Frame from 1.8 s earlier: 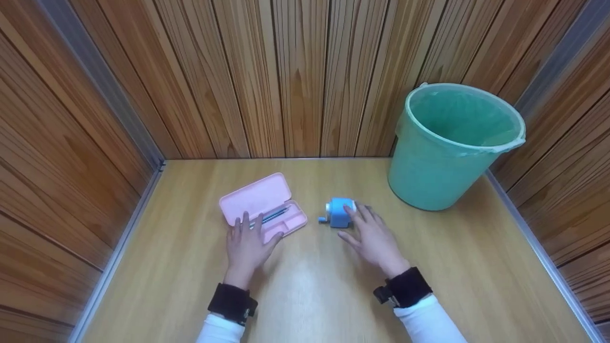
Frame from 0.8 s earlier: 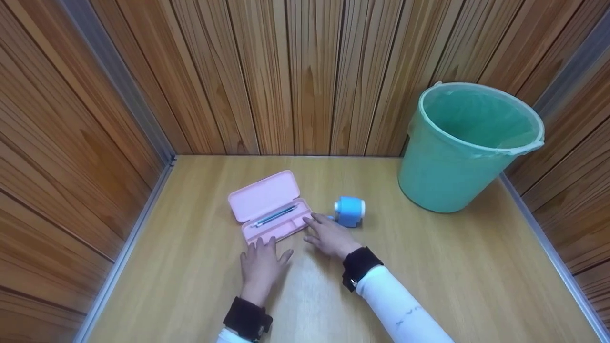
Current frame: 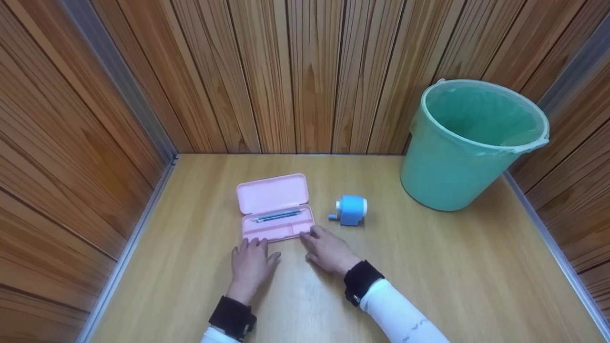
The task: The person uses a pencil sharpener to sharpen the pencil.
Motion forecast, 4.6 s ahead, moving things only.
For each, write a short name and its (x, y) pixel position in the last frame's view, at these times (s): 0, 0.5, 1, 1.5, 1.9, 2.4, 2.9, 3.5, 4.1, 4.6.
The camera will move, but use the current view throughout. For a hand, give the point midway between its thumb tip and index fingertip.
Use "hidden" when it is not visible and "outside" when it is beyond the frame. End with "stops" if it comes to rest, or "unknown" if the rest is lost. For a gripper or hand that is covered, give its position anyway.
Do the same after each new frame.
pink pencil case: (275, 209) (277, 219) (278, 227) stops
dark pencil with eraser tip: (277, 215) (277, 215) (277, 215) (277, 215) (277, 215) (287, 228) (289, 225) stops
left hand: (277, 248) (270, 254) (266, 261) (270, 256) (282, 237) (287, 237) (286, 237) (283, 238) (283, 231) (291, 229)
right hand: (307, 244) (305, 259) (304, 273) (312, 266) (336, 226) (351, 208) (353, 208) (356, 214) (356, 207) (352, 215)

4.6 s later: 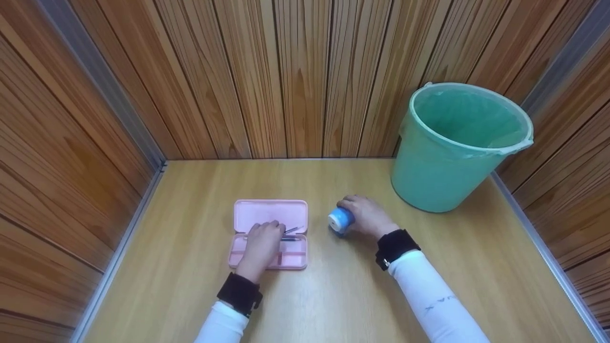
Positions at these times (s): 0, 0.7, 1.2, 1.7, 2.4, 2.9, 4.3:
blue crank pencil sharpener: (343, 220) (348, 240) (346, 245) (343, 245) (343, 246) hidden (342, 245)
dark pencil with eraser tip: (278, 235) (302, 243) (306, 248) (310, 247) stops
left hand: (283, 235) (308, 245) (313, 251) stops
right hand: (344, 219) (347, 240) (344, 244) stops

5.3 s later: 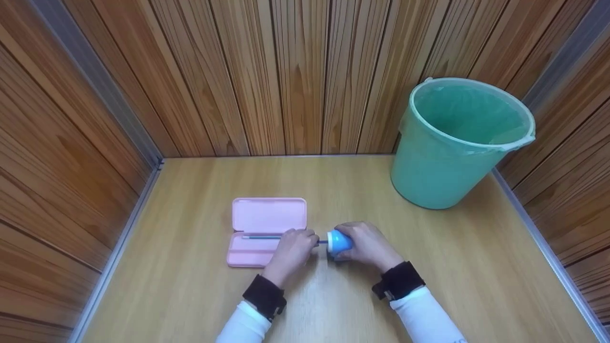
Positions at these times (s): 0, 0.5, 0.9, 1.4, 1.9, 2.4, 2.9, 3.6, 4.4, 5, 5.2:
left hand: (319, 245) (319, 245) (320, 244) (321, 244) (328, 239) (347, 241) (354, 243) stops
right hand: (338, 245) (339, 243) (339, 243) (340, 242) (346, 242) (366, 247) (369, 250) (370, 249) (368, 235) (365, 223) (363, 221)

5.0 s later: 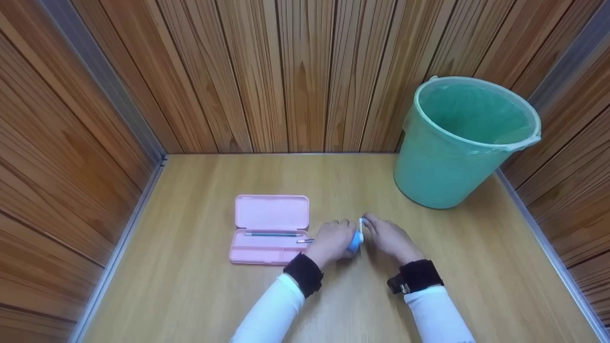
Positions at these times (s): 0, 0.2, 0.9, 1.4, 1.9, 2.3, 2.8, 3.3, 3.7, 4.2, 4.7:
right hand: (367, 222) (365, 220) (365, 234) (365, 244) (364, 251) (366, 255) (367, 259) (368, 259) (369, 256) (370, 246) (371, 236)

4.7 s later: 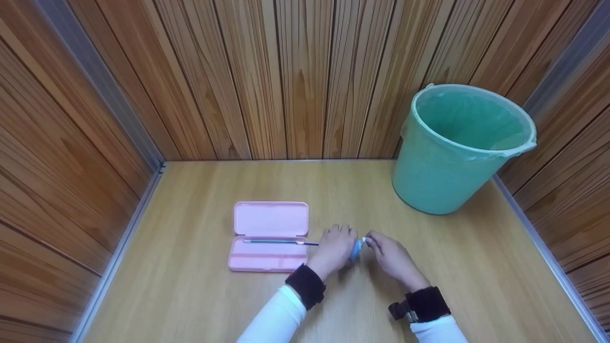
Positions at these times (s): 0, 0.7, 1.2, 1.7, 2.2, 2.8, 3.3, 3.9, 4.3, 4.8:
right hand: (370, 242) (365, 235) (365, 243) (364, 254) (363, 263) (367, 268) (370, 263) (369, 250) (369, 235) (369, 231)

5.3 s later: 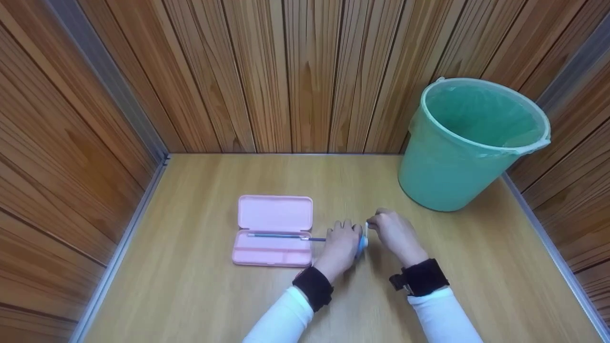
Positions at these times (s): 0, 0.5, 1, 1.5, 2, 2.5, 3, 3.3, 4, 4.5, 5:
right hand: (373, 225) (371, 227) (371, 231) (373, 238) (376, 248) (371, 260) (378, 262) (379, 257) (376, 228) (372, 233) (372, 242)

